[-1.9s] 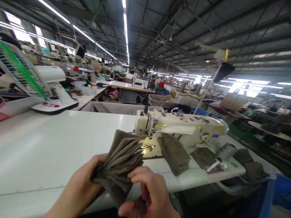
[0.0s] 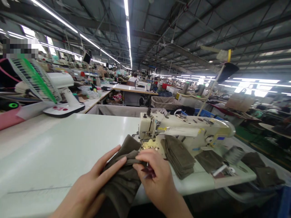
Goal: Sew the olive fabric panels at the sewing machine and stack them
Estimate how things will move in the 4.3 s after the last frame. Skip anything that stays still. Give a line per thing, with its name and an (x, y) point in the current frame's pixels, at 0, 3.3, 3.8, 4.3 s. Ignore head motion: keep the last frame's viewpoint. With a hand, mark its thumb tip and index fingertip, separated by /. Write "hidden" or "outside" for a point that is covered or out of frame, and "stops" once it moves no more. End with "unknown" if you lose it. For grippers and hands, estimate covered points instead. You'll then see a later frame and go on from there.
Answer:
olive fabric panel with label: hidden (101, 161) (103, 149) (104, 139)
olive fabric panel with label: hidden (177, 150) (178, 148) (181, 144)
small purple thread snips: (149, 171) (162, 190) (185, 166) (185, 166)
right hand: (139, 165)/(135, 163) (161, 184)/(155, 182) (181, 163)/(180, 159) (184, 158)/(180, 156)

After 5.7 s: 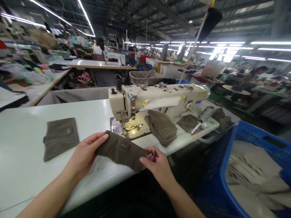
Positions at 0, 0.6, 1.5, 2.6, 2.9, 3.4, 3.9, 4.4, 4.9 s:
olive fabric panel with label: (121, 151) (117, 152) (117, 158) (116, 156) stops
small purple thread snips: (154, 156) (155, 153) (140, 178) (135, 178) stops
left hand: (113, 136)/(110, 136) (108, 133)/(106, 135) (120, 131)/(118, 134) (121, 130)/(118, 133) (121, 129)/(117, 132) stops
right hand: (141, 159)/(143, 156) (143, 156)/(146, 159) (137, 170)/(129, 171) (135, 171)/(131, 172) stops

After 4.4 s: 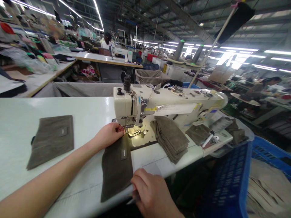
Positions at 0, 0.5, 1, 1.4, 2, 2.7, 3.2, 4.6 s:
olive fabric panel with label: (116, 166) (116, 166) (117, 164) (118, 165) (118, 154) (117, 140) (116, 132) (112, 119)
small purple thread snips: (134, 197) (135, 198) (134, 195) (134, 195) (137, 200) (133, 170) (131, 155) (150, 160)
left hand: (123, 132)/(119, 136) (123, 131)/(118, 136) (123, 131)/(118, 135) (122, 150)/(124, 150) (115, 195)/(130, 184) (121, 173)/(130, 167) (121, 161)/(129, 156) (121, 139)/(127, 137)
right hand: (135, 189)/(132, 189) (135, 189)/(132, 189) (136, 186)/(132, 188) (136, 187)/(132, 187) (137, 190)/(129, 182) (135, 164)/(128, 162) (133, 152)/(128, 151) (155, 157)/(144, 147)

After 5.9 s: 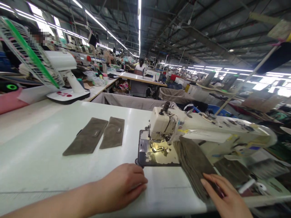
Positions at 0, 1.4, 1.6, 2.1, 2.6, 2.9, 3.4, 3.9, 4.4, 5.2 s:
olive fabric panel with label: (196, 162) (197, 155) (212, 160) (167, 194) (146, 177) (143, 174) (146, 177) (143, 178) (141, 175) (141, 174)
small purple thread snips: (219, 191) (213, 174) (223, 194) (197, 203) (183, 193) (183, 200) (180, 207) outside outside (158, 217)
right hand: (202, 180)/(201, 176) (212, 173)/(207, 171) (223, 185)/(214, 182) (177, 192)/(176, 192) (171, 185)/(162, 191) (167, 196)/(167, 200) (164, 199)/(162, 195) (165, 210)/(158, 205) (159, 209)/(155, 211) (158, 208)/(155, 207)

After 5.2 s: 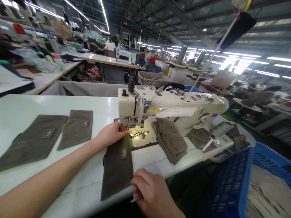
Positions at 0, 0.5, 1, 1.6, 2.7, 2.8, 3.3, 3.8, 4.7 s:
olive fabric panel with label: (117, 165) (117, 162) (119, 155) (119, 147) (117, 129) (117, 128) (115, 120) (114, 118) (86, 121)
small purple thread snips: (136, 196) (135, 190) (138, 199) (135, 184) (132, 152) (131, 150) (152, 148) (182, 152) (196, 158)
left hand: (124, 132)/(121, 135) (124, 131)/(121, 131) (115, 191)/(130, 183) (119, 179)/(130, 175) (122, 151)/(128, 149) (121, 149)/(128, 147) (122, 139)/(128, 137) (122, 136)/(128, 135) (100, 151)/(108, 149)
right hand: (137, 189)/(132, 190) (136, 187)/(131, 186) (140, 192)/(130, 185) (139, 178)/(129, 175) (134, 149)/(128, 147) (133, 148)/(128, 145) (153, 147)/(148, 142) (174, 146)/(176, 155) (189, 149)/(185, 148)

